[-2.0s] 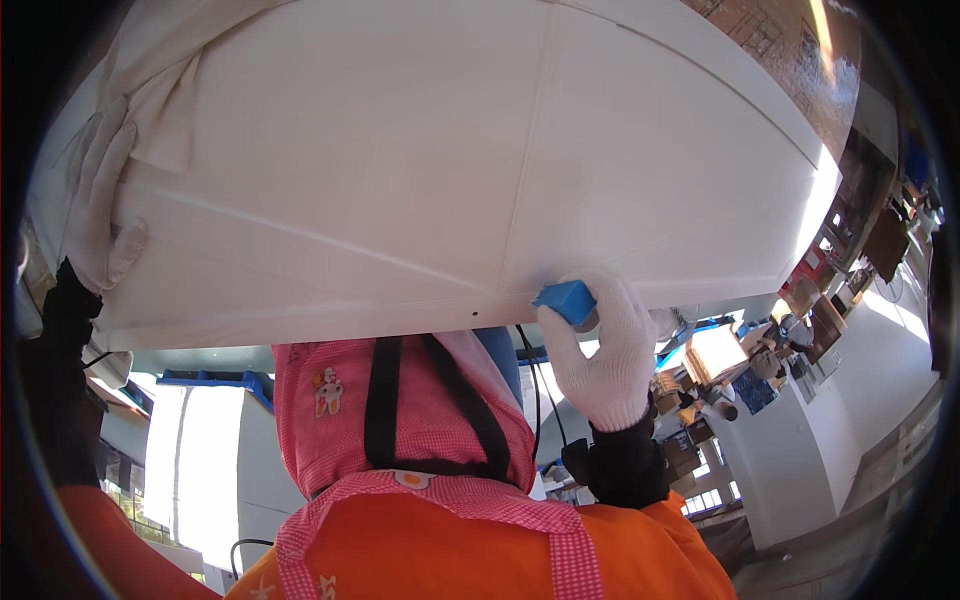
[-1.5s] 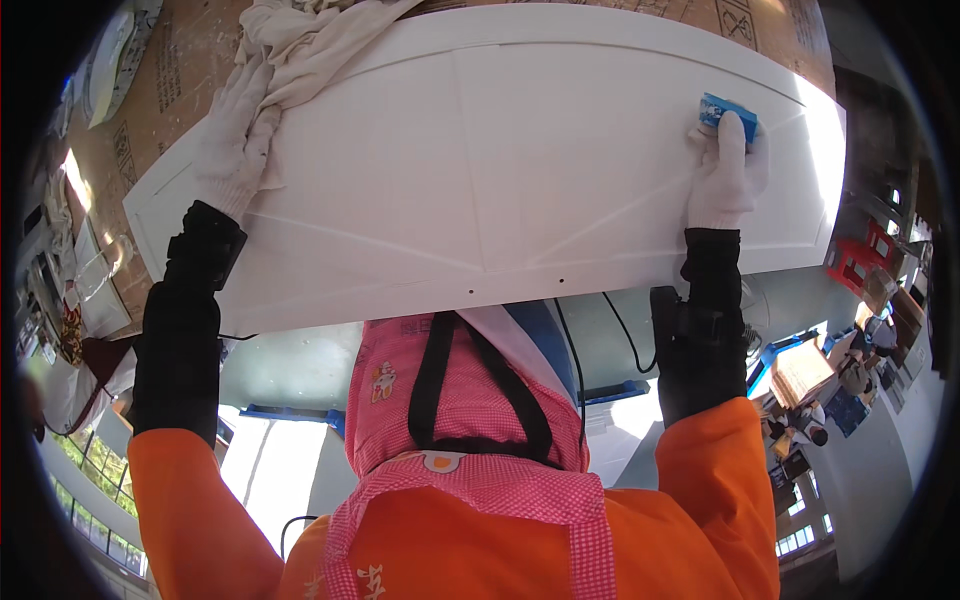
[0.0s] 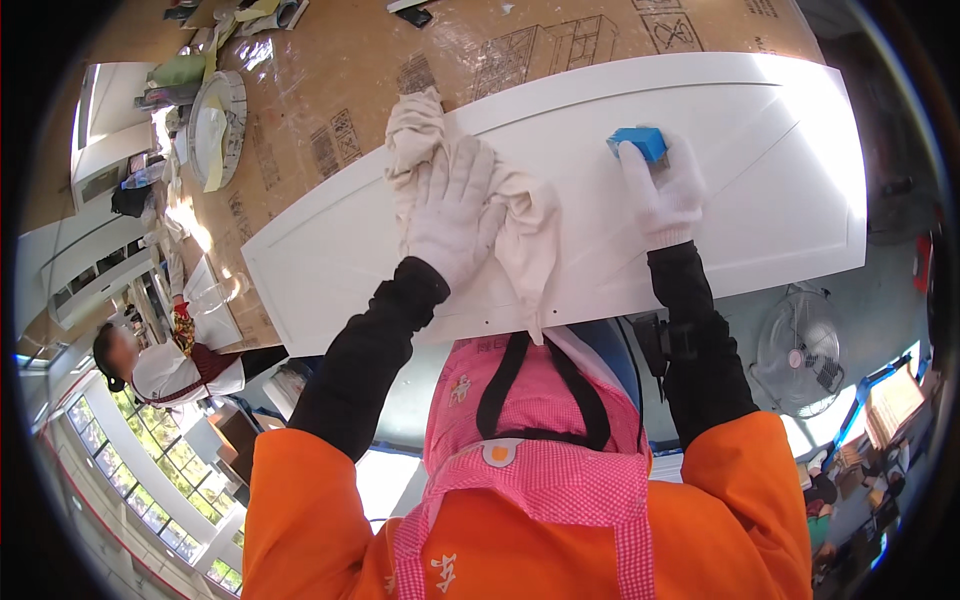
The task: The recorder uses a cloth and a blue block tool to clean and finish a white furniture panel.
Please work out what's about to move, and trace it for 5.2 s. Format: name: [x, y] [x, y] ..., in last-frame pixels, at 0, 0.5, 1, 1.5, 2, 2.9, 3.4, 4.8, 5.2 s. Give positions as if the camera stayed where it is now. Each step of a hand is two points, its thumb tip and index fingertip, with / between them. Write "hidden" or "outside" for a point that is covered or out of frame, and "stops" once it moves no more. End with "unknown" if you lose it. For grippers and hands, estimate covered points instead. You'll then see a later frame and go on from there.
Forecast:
off-white cloth: [465, 187] [475, 224] [471, 244] [485, 127] [482, 122] [495, 125] [527, 181] [450, 166] [467, 215]
blue block tool: [638, 144] [638, 146] [635, 140] [643, 140] [682, 142] [684, 141] [712, 133] [689, 294] [652, 325]
left hand: [495, 211]/[489, 156] [527, 291]/[525, 230] [536, 315]/[523, 256] [556, 133]/[519, 76] [536, 130]/[504, 75] [572, 113]/[540, 61] [597, 249]/[599, 211] [467, 157]/[447, 137] [490, 221]/[472, 201]
right hand: [622, 146]/[636, 131] [624, 147]/[639, 131] [621, 144]/[638, 126] [631, 141]/[645, 128] [687, 142]/[691, 131] [688, 141]/[689, 128] [727, 136]/[704, 125] [716, 302]/[691, 286] [674, 332]/[655, 317]

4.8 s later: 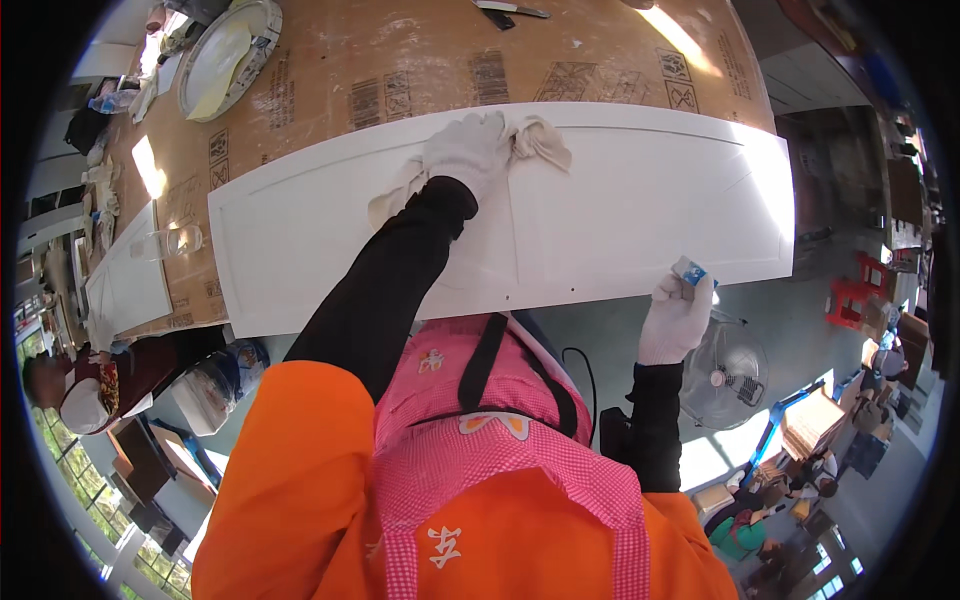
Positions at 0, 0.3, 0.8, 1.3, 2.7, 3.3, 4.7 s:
off-white cloth: [477, 157] [483, 205] [472, 171] [461, 137] [395, 101] [403, 44] [403, 44]
blue block tool: [690, 274] [661, 300] [650, 305] [649, 304] [607, 272] [589, 258] [245, 82]
left hand: [514, 148]/[498, 127] [521, 207]/[506, 187] [521, 168]/[494, 163] [509, 134]/[479, 132] [321, 51]/[345, 44] [325, 206]/[345, 208] unknown
right hand: [710, 279]/[692, 268] [679, 304]/[662, 294] [669, 308]/[650, 299] [667, 304]/[650, 298] [633, 268]/[614, 264] [614, 254]/[596, 252] [262, 84]/[276, 67]

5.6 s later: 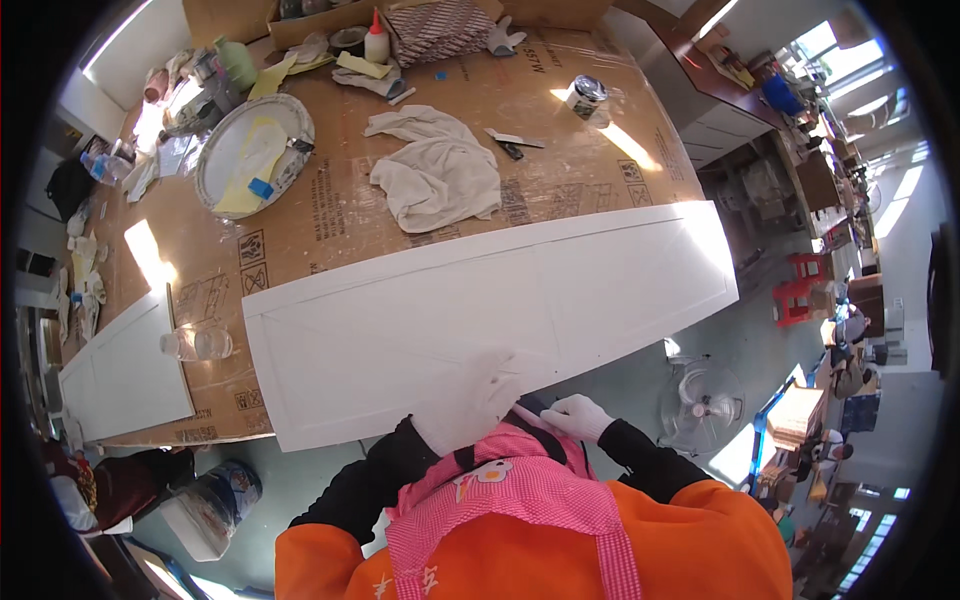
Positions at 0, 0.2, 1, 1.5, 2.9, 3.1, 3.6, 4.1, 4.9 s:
long white furniture panel: [525, 312] [525, 312] [570, 290] [562, 275] [554, 331] [549, 333] [498, 336] [460, 338] [265, 499]
left hand: [510, 392]/[512, 359] [527, 310]/[522, 271] [546, 263]/[509, 249] [634, 301]/[630, 289] [552, 410]/[555, 391] [550, 408]/[551, 390] [533, 424]/[540, 432] [512, 416]/[511, 401] [306, 539]/[311, 510]
right hand: [543, 413]/[544, 420] [588, 403]/[580, 411] [564, 367]/[560, 367] [596, 300]/[584, 290] [634, 390]/[616, 401] [646, 374]/[625, 379] [571, 232]/[575, 218] [558, 267]/[566, 249] [252, 552]/[256, 528]

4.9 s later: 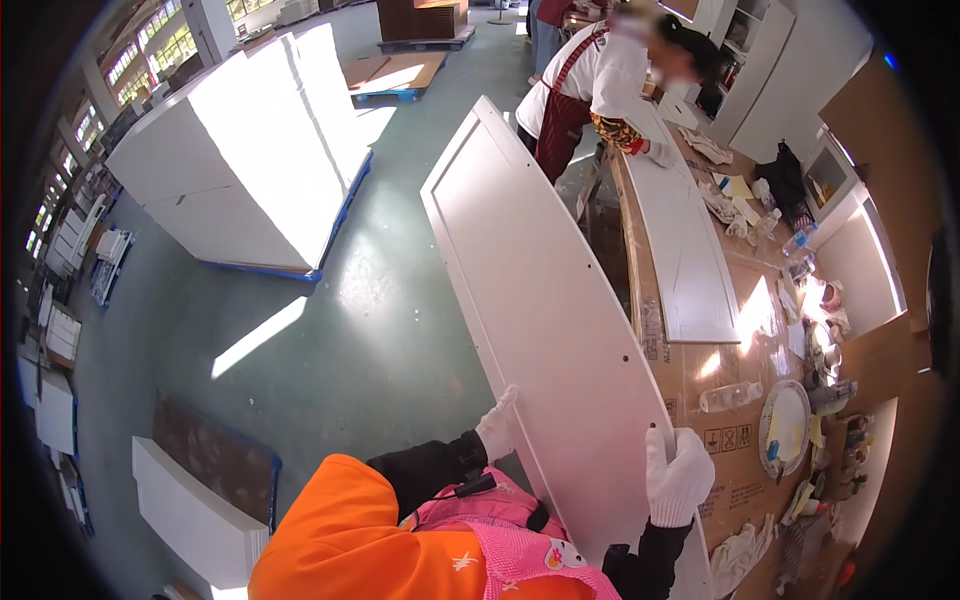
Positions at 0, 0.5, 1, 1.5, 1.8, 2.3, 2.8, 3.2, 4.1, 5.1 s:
long white furniture panel: [570, 367] [442, 265] [444, 154] [396, 99] [316, 81] [203, 71] [168, 96] [147, 112] [149, 119] [164, 113]
left hand: [514, 387]/[529, 399] [373, 282]/[408, 279] [390, 198]/[412, 211] [348, 163]/[370, 174] [266, 130]/[283, 134] [165, 75]/[170, 77] [129, 121]/[134, 118] [116, 139]/[119, 140] [134, 139]/[129, 137] [119, 154]/[119, 149]
right hand: [654, 430]/[669, 447] [717, 441]/[695, 461] [604, 296]/[604, 295] [438, 187]/[442, 191] [353, 157]/[359, 161] [293, 110]/[298, 113] [264, 75]/[270, 77] [254, 53]/[262, 53] [225, 55]/[228, 60] [210, 65]/[217, 71]

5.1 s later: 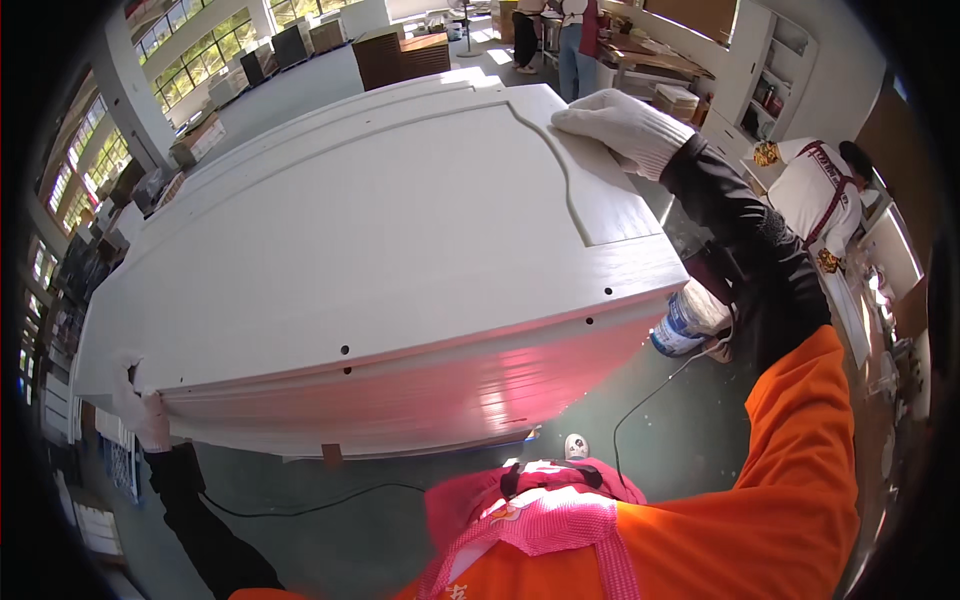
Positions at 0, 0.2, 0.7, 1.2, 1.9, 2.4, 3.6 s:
long white furniture panel: [322, 255] [357, 238] [342, 256] [368, 235] [367, 229] [369, 230] hidden
left hand: [147, 380]/[135, 359] [144, 362]/[137, 343] [137, 359]/[135, 345] [133, 360]/[133, 345] [128, 347]/[129, 335] [127, 342]/[134, 341] [690, 468]/[676, 456]
right hand: [557, 119]/[560, 143] [565, 118]/[581, 146] [596, 105]/[607, 113] [682, 149]/[602, 125] [695, 154]/[598, 132] [648, 219]/[697, 142] [724, 503]/[720, 509]

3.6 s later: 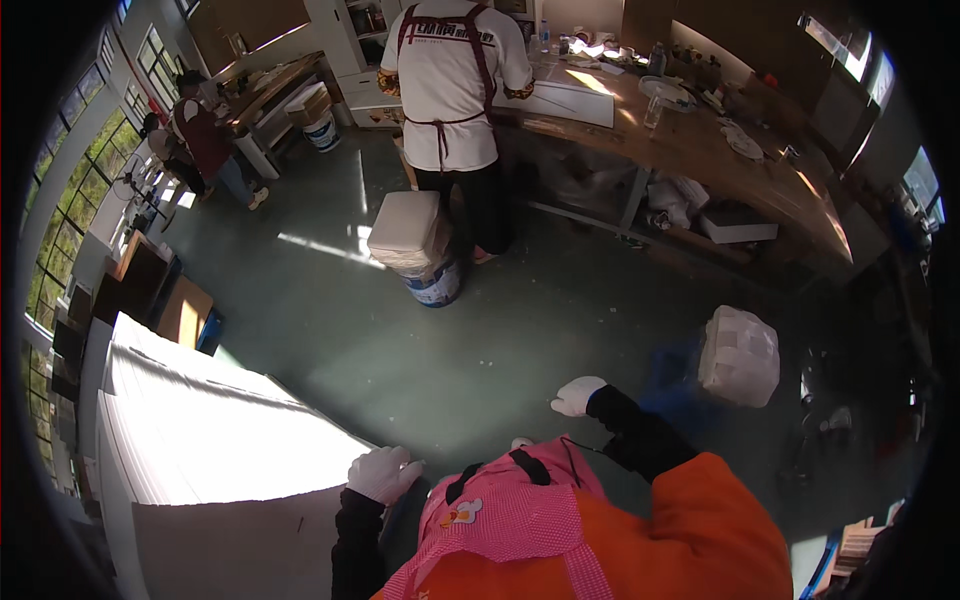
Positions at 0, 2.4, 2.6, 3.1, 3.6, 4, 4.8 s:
left hand: [415, 460]/[402, 457] [734, 206]/[749, 194] [732, 209]/[747, 199] [737, 207]/[747, 197] [738, 207]/[748, 197] [735, 204]/[747, 193] [811, 262]/[807, 264]
right hand: [553, 405]/[566, 404] [756, 296]/[752, 310] [751, 313]/[747, 322] [788, 306]/[790, 323] [785, 294]/[787, 308] [789, 279]/[785, 291] [772, 368]/[764, 372]

